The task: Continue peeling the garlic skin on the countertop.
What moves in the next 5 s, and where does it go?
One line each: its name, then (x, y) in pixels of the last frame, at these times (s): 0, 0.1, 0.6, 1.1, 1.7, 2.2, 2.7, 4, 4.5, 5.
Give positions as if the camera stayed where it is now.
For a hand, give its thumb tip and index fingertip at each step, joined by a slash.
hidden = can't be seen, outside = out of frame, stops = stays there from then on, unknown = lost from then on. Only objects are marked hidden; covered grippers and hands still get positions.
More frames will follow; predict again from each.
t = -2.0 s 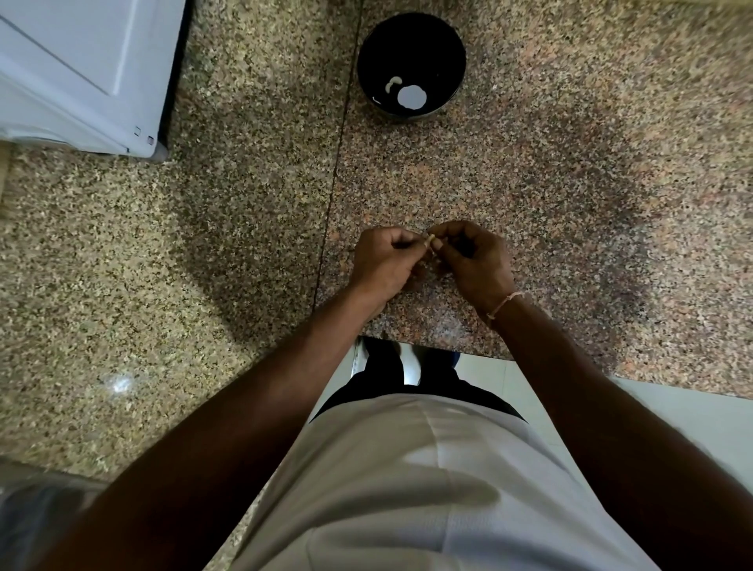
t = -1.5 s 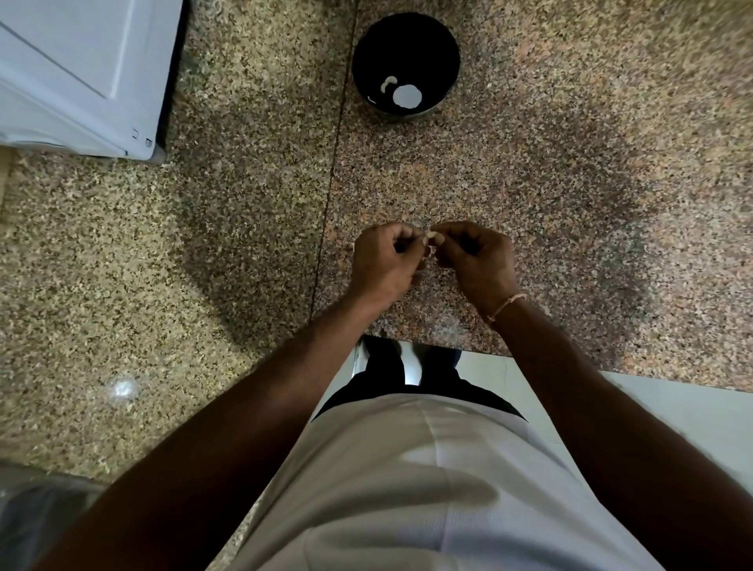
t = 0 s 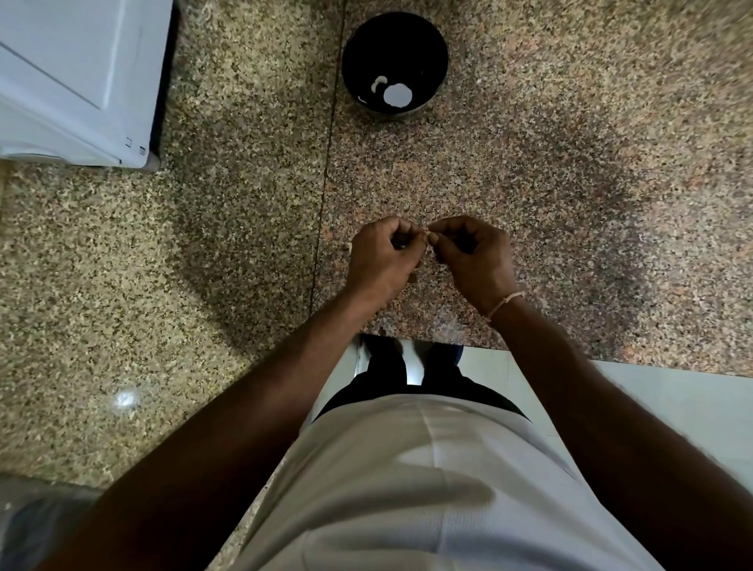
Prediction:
right hand: (432, 240)/(432, 232) (431, 240)/(429, 231) (431, 234)/(440, 223) (433, 231)/(440, 220) (440, 231)/(445, 216) (444, 237)/(449, 226) (443, 241)/(441, 229) (424, 236)/(421, 224) (423, 235)/(423, 224) (429, 238)/(431, 226)

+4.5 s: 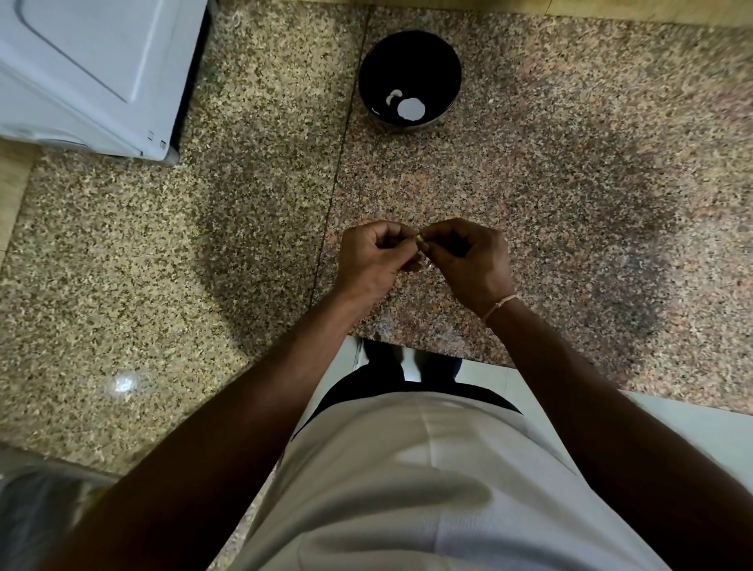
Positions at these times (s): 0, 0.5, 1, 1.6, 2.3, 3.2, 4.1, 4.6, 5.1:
left hand: (414, 245)/(417, 238) (418, 246)/(421, 238) (415, 241)/(415, 234) (410, 239)/(410, 234) (415, 245)/(408, 231) (419, 235)/(398, 219) (415, 239)/(390, 224) stops
right hand: (424, 245)/(424, 234) (429, 248)/(431, 237) (424, 239)/(426, 229) (433, 247)/(433, 237) (428, 247)/(433, 233) (424, 239)/(430, 224) (428, 242)/(436, 228) stops

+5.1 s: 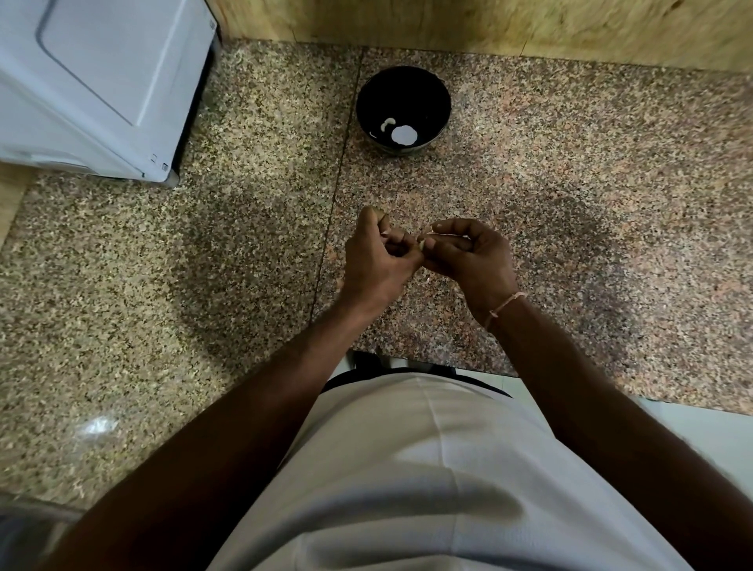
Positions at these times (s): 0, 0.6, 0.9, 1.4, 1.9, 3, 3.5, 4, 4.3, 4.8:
garlic clove: (422, 244) (423, 247) (426, 253) (426, 253) (431, 253) (432, 253) (415, 246) (400, 246) stops
left hand: (420, 245)/(388, 232) (415, 248)/(388, 235) (401, 248)/(384, 238) (405, 264)/(406, 254) (415, 267)/(408, 261) (423, 258)/(425, 247) (408, 249)/(412, 248) (390, 249)/(395, 249) (392, 248)/(396, 246) (387, 246)/(390, 245)
right hand: (428, 248)/(436, 235) (428, 250)/(434, 229) (434, 256)/(439, 238) (431, 259)/(448, 235) (437, 257)/(454, 238) (443, 255)/(455, 236) (438, 262)/(433, 250) (420, 249)/(421, 250) (406, 254)/(408, 248) (419, 246)/(417, 242)

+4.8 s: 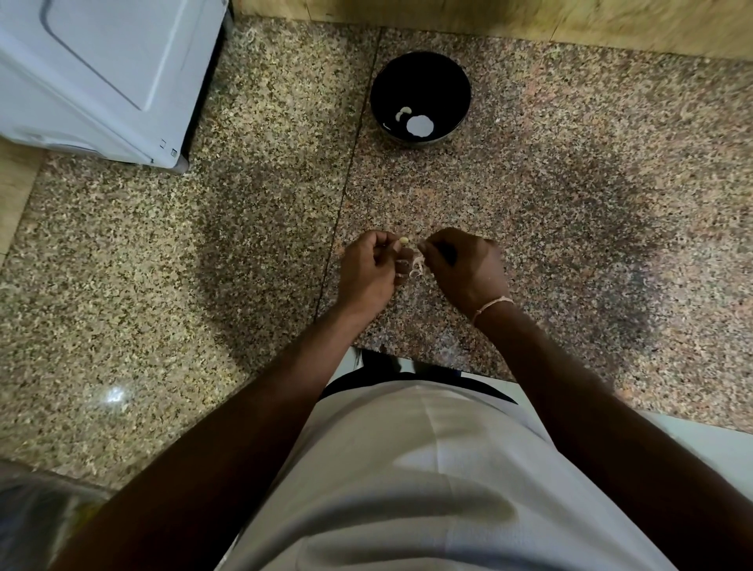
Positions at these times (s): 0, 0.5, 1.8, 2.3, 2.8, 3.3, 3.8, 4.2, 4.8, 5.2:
garlic clove: (405, 241) (397, 241) (387, 225) stops
garlic skin scraps: hidden hidden (420, 266) (431, 270) (428, 271) (427, 274) (436, 274) (429, 277) (416, 281) (422, 272)
left hand: (396, 244)/(399, 244) (393, 243)/(399, 248) (407, 277)/(413, 266) (413, 280)/(419, 264) (409, 284)/(418, 270) (400, 281)/(405, 268) (407, 280)/(415, 270) (409, 284)/(416, 270) (391, 292)/(400, 275) (400, 289)/(408, 275)
right hand: (429, 247)/(427, 242) (409, 246)/(402, 230) (443, 276)/(424, 266) (431, 271)/(427, 271) (446, 266)/(436, 263) (448, 265)/(433, 258) (451, 282)/(436, 266) (444, 281)/(433, 264) (429, 289)/(425, 290) (442, 276)/(431, 276)

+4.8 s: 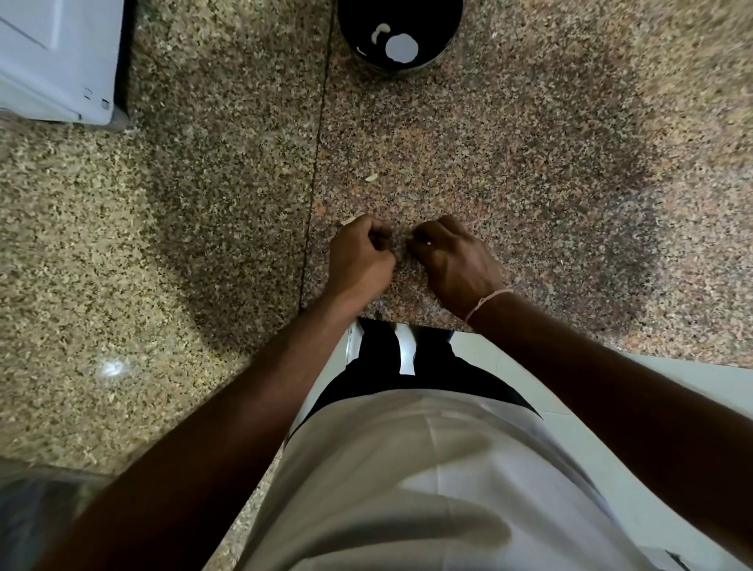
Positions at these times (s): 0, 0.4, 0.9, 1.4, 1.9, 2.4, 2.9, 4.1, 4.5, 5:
garlic skin scraps: (409, 240) (415, 229) (480, 224) (480, 224) (484, 224) (485, 219) (487, 212) (477, 228) (493, 210) (514, 214)
left hand: (382, 254)/(391, 234) (392, 250)/(399, 233) (434, 253)/(428, 233) (434, 242)/(436, 232) (443, 232)/(449, 207) (443, 223)/(444, 222) (448, 227)/(440, 225) (441, 222)/(436, 225) (442, 224)/(445, 228) (446, 228)/(444, 228)
right hand: (424, 249)/(419, 249) (437, 233)/(426, 233) (479, 232)/(483, 218) (484, 232)/(489, 218) (487, 231)/(493, 217) (490, 225)/(494, 209) (490, 221)/(495, 206) (484, 234)/(486, 217) (497, 217)/(495, 198) (521, 221)/(521, 202)

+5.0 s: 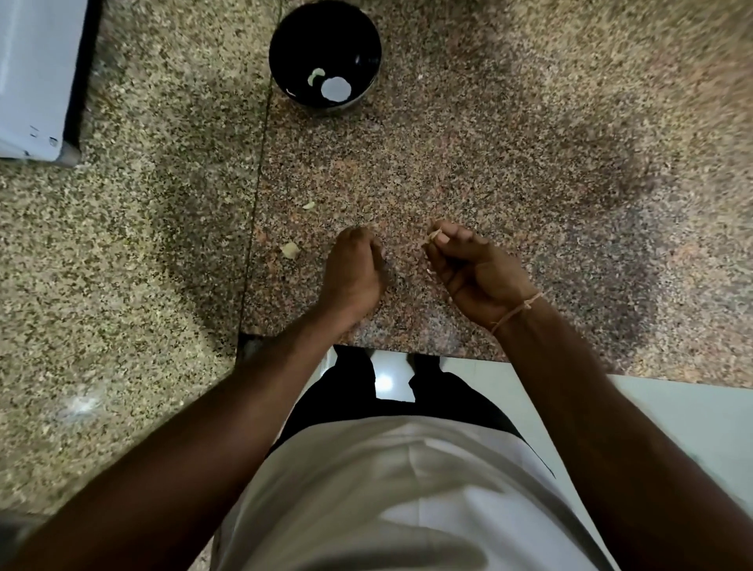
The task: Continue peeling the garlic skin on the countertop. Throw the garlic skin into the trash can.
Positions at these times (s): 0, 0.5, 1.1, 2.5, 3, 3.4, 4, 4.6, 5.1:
garlic skin scraps: (434, 237) (478, 256) (485, 262) outside outside outside outside outside hidden
left hand: (378, 251)/(378, 252) (434, 277)/(431, 267) (426, 271)/(426, 268) outside outside outside outside outside outside
right hand: (441, 243)/(440, 225) (486, 263)/(487, 246) (490, 269)/(495, 255) outside outside outside outside outside outside

